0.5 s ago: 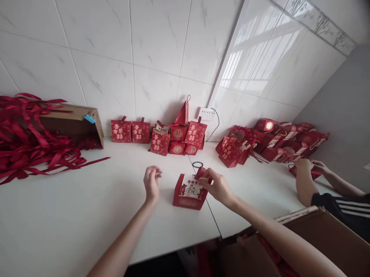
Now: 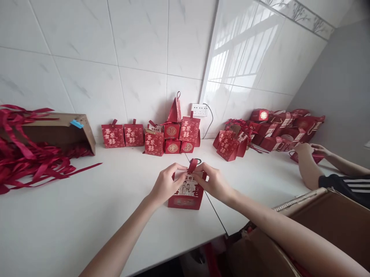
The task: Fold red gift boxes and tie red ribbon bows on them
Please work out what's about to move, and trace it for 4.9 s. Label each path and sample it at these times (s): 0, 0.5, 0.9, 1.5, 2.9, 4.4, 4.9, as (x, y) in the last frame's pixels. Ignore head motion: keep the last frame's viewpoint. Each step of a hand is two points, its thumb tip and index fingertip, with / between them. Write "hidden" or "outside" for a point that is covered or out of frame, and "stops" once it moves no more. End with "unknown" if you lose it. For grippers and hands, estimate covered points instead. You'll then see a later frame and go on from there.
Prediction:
red gift box with white couple card: (186, 190) (187, 192) (187, 191) (187, 191) (189, 192) (193, 172) (235, 180)
left hand: (185, 173)/(186, 171) (187, 172)/(186, 171) (186, 173)/(185, 174) (187, 173)/(186, 175) (189, 175)/(186, 174) (181, 172)/(175, 159) (238, 223)/(219, 170)
right hand: (194, 175)/(195, 175) (194, 175)/(191, 171) (195, 173)/(196, 178) (195, 174)/(192, 175) (193, 175)/(194, 177) (210, 158)/(211, 161) (251, 163)/(247, 165)

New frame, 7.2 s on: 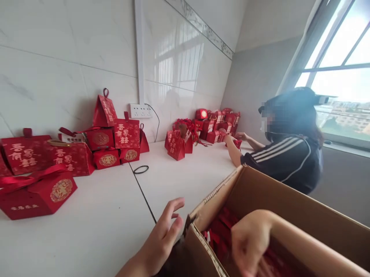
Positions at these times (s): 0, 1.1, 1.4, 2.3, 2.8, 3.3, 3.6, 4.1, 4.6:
red floral gift box with gold characters: (175, 145) (111, 245) (108, 235) (101, 220) (102, 222) (103, 220) (104, 219) (104, 221) (108, 205)
left hand: (182, 213)/(186, 201) (86, 201)/(121, 193) (96, 214)/(103, 195) (92, 193)/(85, 190) (91, 199)/(102, 188) (95, 198)/(101, 188) (96, 199)/(99, 188) (94, 202)/(93, 199) (84, 233)/(101, 203)
right hand: outside (118, 187)/(121, 186) (95, 191)/(92, 191) (103, 193)/(109, 196) (108, 195)/(105, 196) (109, 195)/(103, 198) (109, 197)/(105, 198) (109, 195)/(108, 197) (114, 175)/(118, 177)

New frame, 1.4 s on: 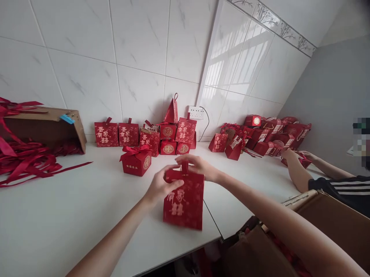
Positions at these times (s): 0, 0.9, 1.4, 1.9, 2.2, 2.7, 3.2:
red floral gift box with gold characters: (184, 199) (178, 188) (178, 189) (179, 188) (179, 188) (177, 189) (179, 179)
left hand: (184, 181)/(181, 170) (179, 166)/(174, 163) (177, 170)/(182, 165) (178, 171)/(181, 165) (179, 171)/(180, 165) (177, 173)/(173, 172) (171, 192)/(175, 176)
right hand: (182, 165)/(177, 165) (183, 169)/(185, 172) (185, 171)/(183, 172) (186, 172)/(182, 172) (186, 173)/(183, 173) (185, 171)/(184, 173) (190, 158)/(189, 160)

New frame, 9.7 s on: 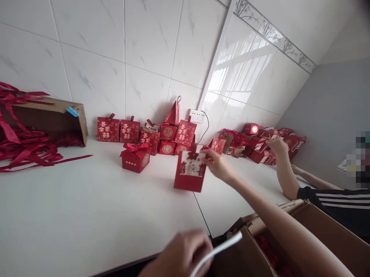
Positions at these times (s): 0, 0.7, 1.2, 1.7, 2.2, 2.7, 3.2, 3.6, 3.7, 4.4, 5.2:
red gift box with white couple card: (190, 171) (171, 185) (179, 182) (173, 193) stops
left hand: (208, 241)/(208, 236) (170, 167)/(170, 165) (177, 188)/(182, 174) (173, 174)/(179, 174) (177, 173)/(181, 174) (172, 174)/(183, 169) (174, 174)/(182, 170) (175, 173)/(181, 171) (175, 173)/(180, 171) (175, 175)/(169, 171) (174, 175)/(171, 165)
right hand: (205, 160)/(201, 155) (181, 171)/(182, 164) (183, 171)/(180, 165) (183, 176)/(184, 176) (182, 176)/(183, 178) (182, 176)/(180, 174) (182, 174)/(181, 176) (182, 174)/(181, 176) (182, 175)/(181, 176) (183, 176)/(183, 179) (183, 175)/(181, 177)

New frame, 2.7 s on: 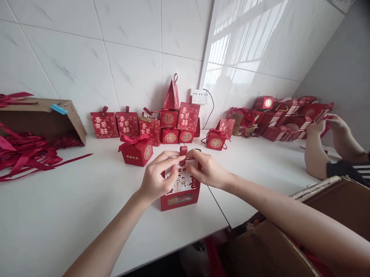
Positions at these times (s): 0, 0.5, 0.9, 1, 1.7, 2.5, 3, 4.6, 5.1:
red gift box with white couple card: (180, 189) (181, 187) (180, 188) (179, 189) (179, 189) (179, 188) (184, 151) (201, 163) (202, 167)
left hand: (175, 165)/(187, 157) (177, 164)/(187, 159) (178, 163)/(186, 160) (178, 163)/(185, 159) (179, 164)/(171, 161) (178, 165)/(173, 154) (175, 165)/(163, 144) (176, 173)/(189, 155) (189, 193)/(186, 158)
right hand: (187, 165)/(185, 163) (187, 163)/(187, 165) (188, 163)/(187, 165) (188, 164)/(186, 165) (189, 165)/(189, 168) (188, 164)/(186, 166) (210, 134)/(212, 133) unknown

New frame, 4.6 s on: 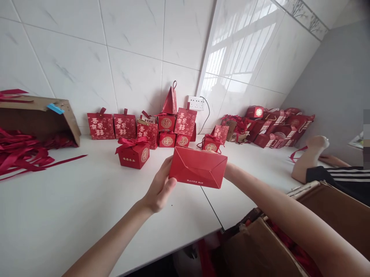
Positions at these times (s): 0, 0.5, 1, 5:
red gift box with white couple card: (198, 167) (199, 170) (196, 175) hidden
left hand: (175, 175)/(187, 159) (186, 195)/(184, 161) unknown

